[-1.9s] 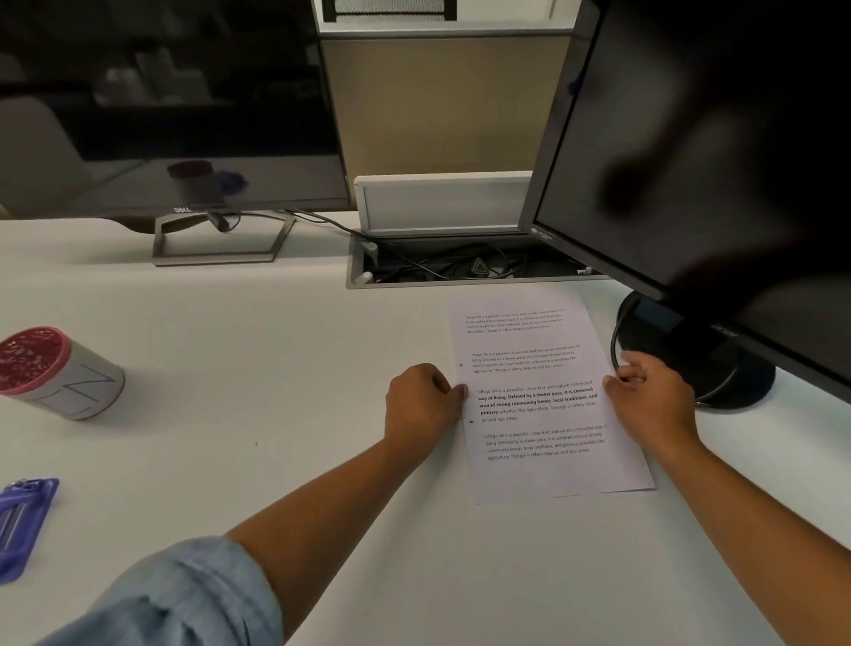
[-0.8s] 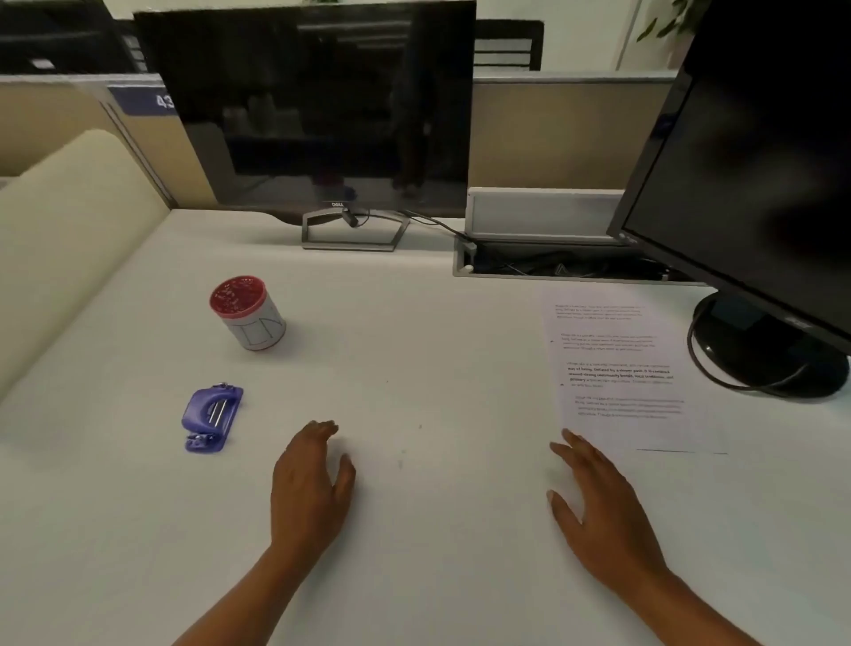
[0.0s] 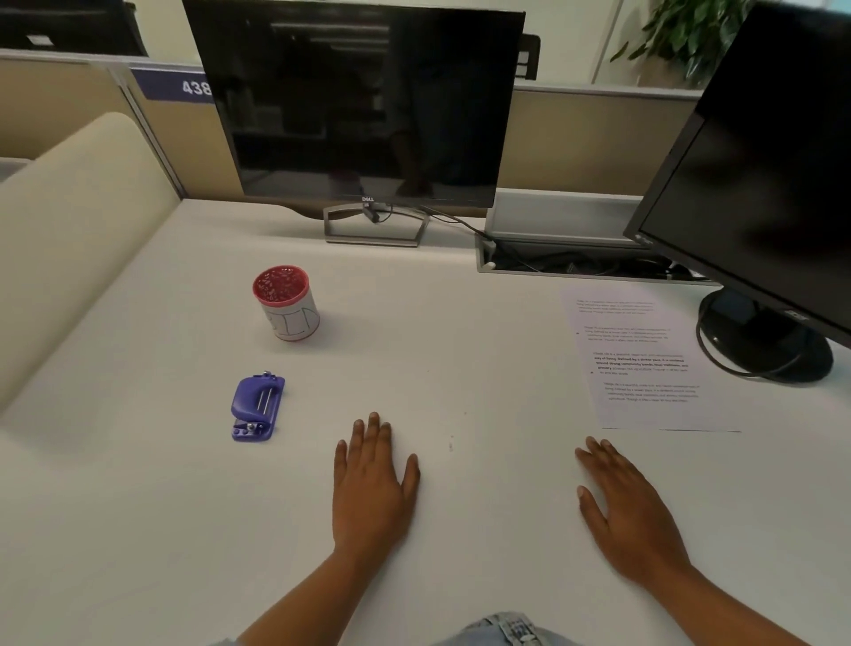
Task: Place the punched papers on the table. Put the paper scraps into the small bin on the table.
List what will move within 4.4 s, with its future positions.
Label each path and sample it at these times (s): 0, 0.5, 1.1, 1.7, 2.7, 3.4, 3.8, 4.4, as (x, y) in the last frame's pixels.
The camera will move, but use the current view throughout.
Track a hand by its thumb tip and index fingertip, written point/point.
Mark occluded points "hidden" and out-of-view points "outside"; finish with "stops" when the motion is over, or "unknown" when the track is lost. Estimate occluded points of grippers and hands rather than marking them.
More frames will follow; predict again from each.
tiny white paper scrap: (449, 446) (449, 446) (449, 450) (458, 422) (284, 272) hidden hidden hidden
right hand: (584, 492)/(581, 453) (482, 463)/(473, 451) (452, 445)/(449, 438) (468, 405)/(458, 414) (282, 267)/(276, 266) (439, 372)/(433, 371) (477, 411)/(473, 413) (476, 406)/(475, 411)

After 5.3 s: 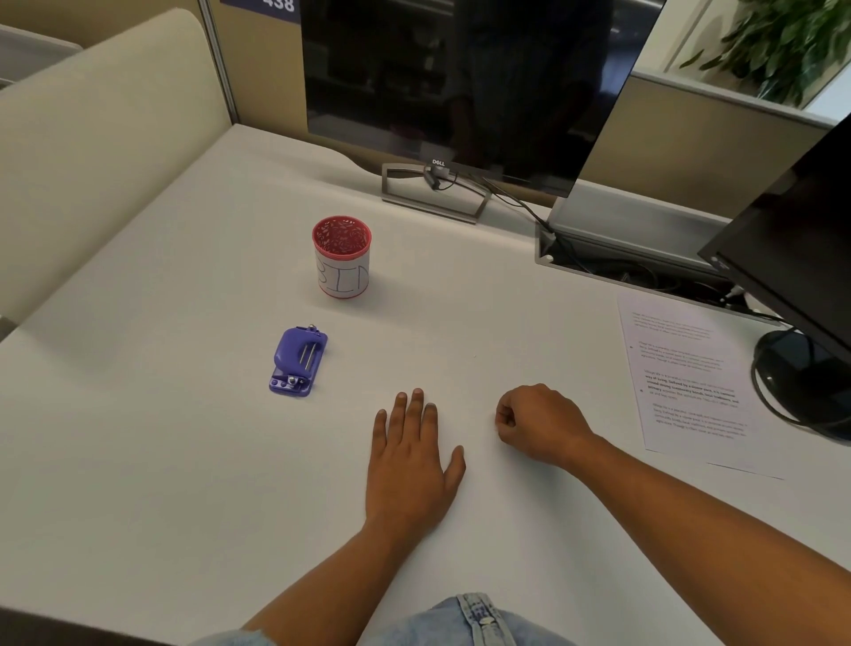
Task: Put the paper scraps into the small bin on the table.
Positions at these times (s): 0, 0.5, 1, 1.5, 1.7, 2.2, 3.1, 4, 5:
tiny white paper scrap: hidden (492, 438) (498, 417) (502, 400) (484, 373) (369, 228) hidden hidden hidden
tiny white paper scrap: hidden hidden hidden hidden hidden hidden hidden (470, 364) (370, 237)
left hand: (457, 444)/(428, 402) (457, 444)/(427, 401) (457, 444)/(427, 401) (455, 441)/(428, 400) (424, 411)/(400, 371) (424, 408)/(403, 371) (423, 412)/(402, 378) stops
right hand: (507, 422)/(506, 431) (509, 428)/(510, 431) (507, 418)/(522, 421) (508, 402)/(518, 409) (489, 376)/(498, 384) (366, 218)/(368, 223) (479, 320)/(474, 320) (484, 354)/(486, 360) (371, 236)/(376, 237)

